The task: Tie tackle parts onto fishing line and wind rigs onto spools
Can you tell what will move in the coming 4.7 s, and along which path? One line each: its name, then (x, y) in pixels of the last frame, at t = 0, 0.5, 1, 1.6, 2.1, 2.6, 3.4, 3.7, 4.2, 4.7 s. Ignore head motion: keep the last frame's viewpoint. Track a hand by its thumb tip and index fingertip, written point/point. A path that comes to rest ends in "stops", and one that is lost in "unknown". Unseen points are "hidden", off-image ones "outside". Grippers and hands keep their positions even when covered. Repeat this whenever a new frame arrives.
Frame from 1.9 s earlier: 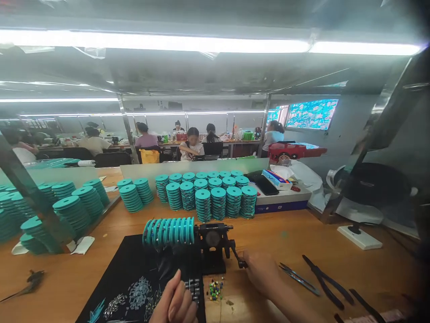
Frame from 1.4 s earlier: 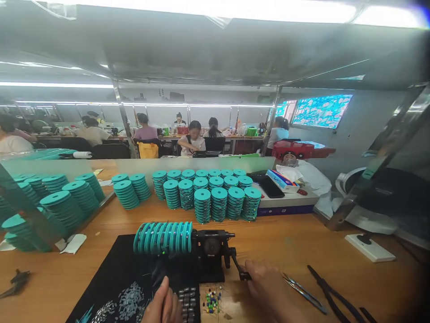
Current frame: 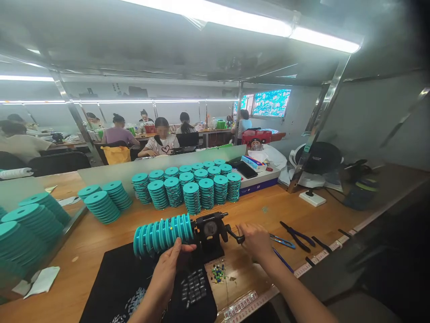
left hand: (181, 236)/(193, 248) (181, 228)/(192, 245) (183, 236)/(191, 255) (178, 226)/(183, 224) (181, 222)/(183, 225) (186, 222)/(189, 217) (186, 215)/(188, 217) (187, 212)/(186, 215) stops
right hand: (240, 225)/(242, 232) (194, 226)/(185, 217) (183, 214)/(183, 218) (184, 210)/(191, 220) (194, 235)/(185, 219) (193, 233)/(186, 218) (197, 209)/(195, 213) (200, 287)/(201, 294) (225, 255)/(222, 256) (226, 258)/(223, 262)

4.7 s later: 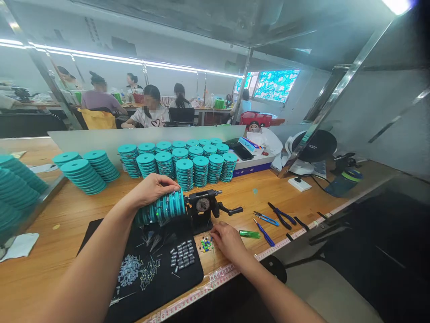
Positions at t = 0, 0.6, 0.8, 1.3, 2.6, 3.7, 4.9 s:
right hand: (216, 232)/(213, 235) (201, 211)/(199, 209) (185, 192)/(187, 194) (179, 190)/(184, 193) (181, 198)/(185, 199) (200, 217)/(201, 218) (195, 196)/(195, 197)

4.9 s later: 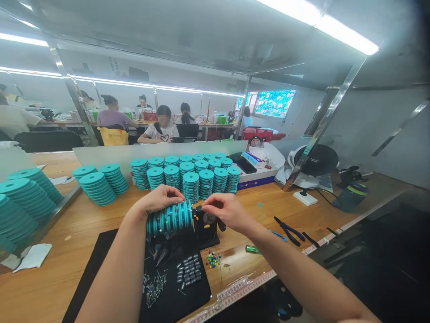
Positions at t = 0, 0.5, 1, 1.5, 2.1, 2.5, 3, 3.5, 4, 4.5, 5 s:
right hand: (203, 207)/(203, 209) (183, 203)/(184, 204) (193, 258)/(191, 262) (197, 241)/(198, 241) (183, 201)/(183, 202) (184, 202)/(184, 204) (183, 206)/(185, 207) (183, 206)/(185, 206) (184, 203)/(186, 204) (182, 204)/(187, 206) (181, 208)/(187, 209)

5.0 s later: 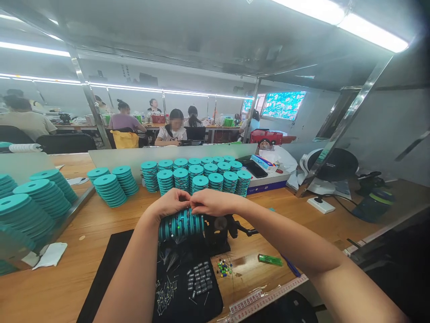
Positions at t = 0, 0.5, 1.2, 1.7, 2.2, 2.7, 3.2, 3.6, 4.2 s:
left hand: (194, 205)/(193, 207) (195, 205)/(194, 208) (194, 190)/(194, 188) (189, 222)/(194, 214) (187, 214)/(191, 214) (187, 208)/(190, 208) (190, 205)/(189, 209) stops
right hand: (193, 214)/(198, 215) (197, 212)/(198, 213) (187, 207)/(189, 209) (188, 207)/(189, 208) (203, 203)/(200, 206) (184, 320)/(190, 315) (211, 230)/(209, 233) (235, 267)/(231, 270) (237, 264)/(233, 267)

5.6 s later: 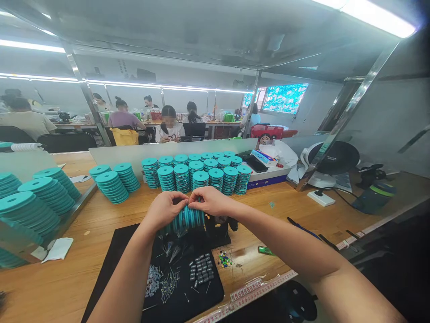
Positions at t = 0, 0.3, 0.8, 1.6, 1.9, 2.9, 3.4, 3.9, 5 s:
left hand: (189, 201)/(192, 203) (189, 201)/(192, 203) (188, 201)/(191, 204) (187, 201)/(190, 203) (187, 200)/(191, 202) (187, 197)/(189, 203) (146, 209)/(144, 216) (161, 217)/(163, 211) (161, 205)/(161, 210)
right hand: (190, 206)/(191, 207) (190, 206)/(191, 206) (191, 207)/(190, 208) (189, 208)/(192, 209) (189, 208)/(194, 208) (190, 212)/(193, 210) (200, 231)/(188, 201) (202, 217)/(189, 199) (200, 227)/(188, 204)

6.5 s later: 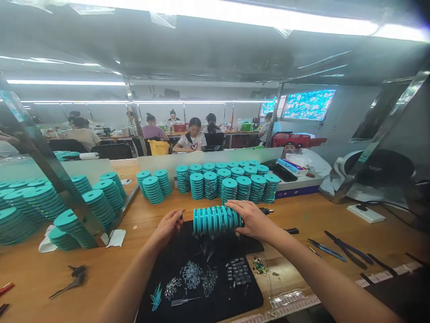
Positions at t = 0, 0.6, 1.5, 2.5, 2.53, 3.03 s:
row of teal spools on a spindle: (217, 219) (217, 218) (218, 218) (208, 220) (208, 219) (197, 221)
left hand: (187, 214)/(187, 214) (187, 210)/(190, 208) (192, 220)/(195, 223) (188, 224)/(184, 224) (187, 224)/(184, 225) (174, 227)/(172, 229)
right hand: (238, 226)/(225, 204) (241, 229)/(235, 204) (247, 224)/(235, 204) (234, 236)/(228, 200) (234, 237)/(228, 199) (222, 236)/(217, 208)

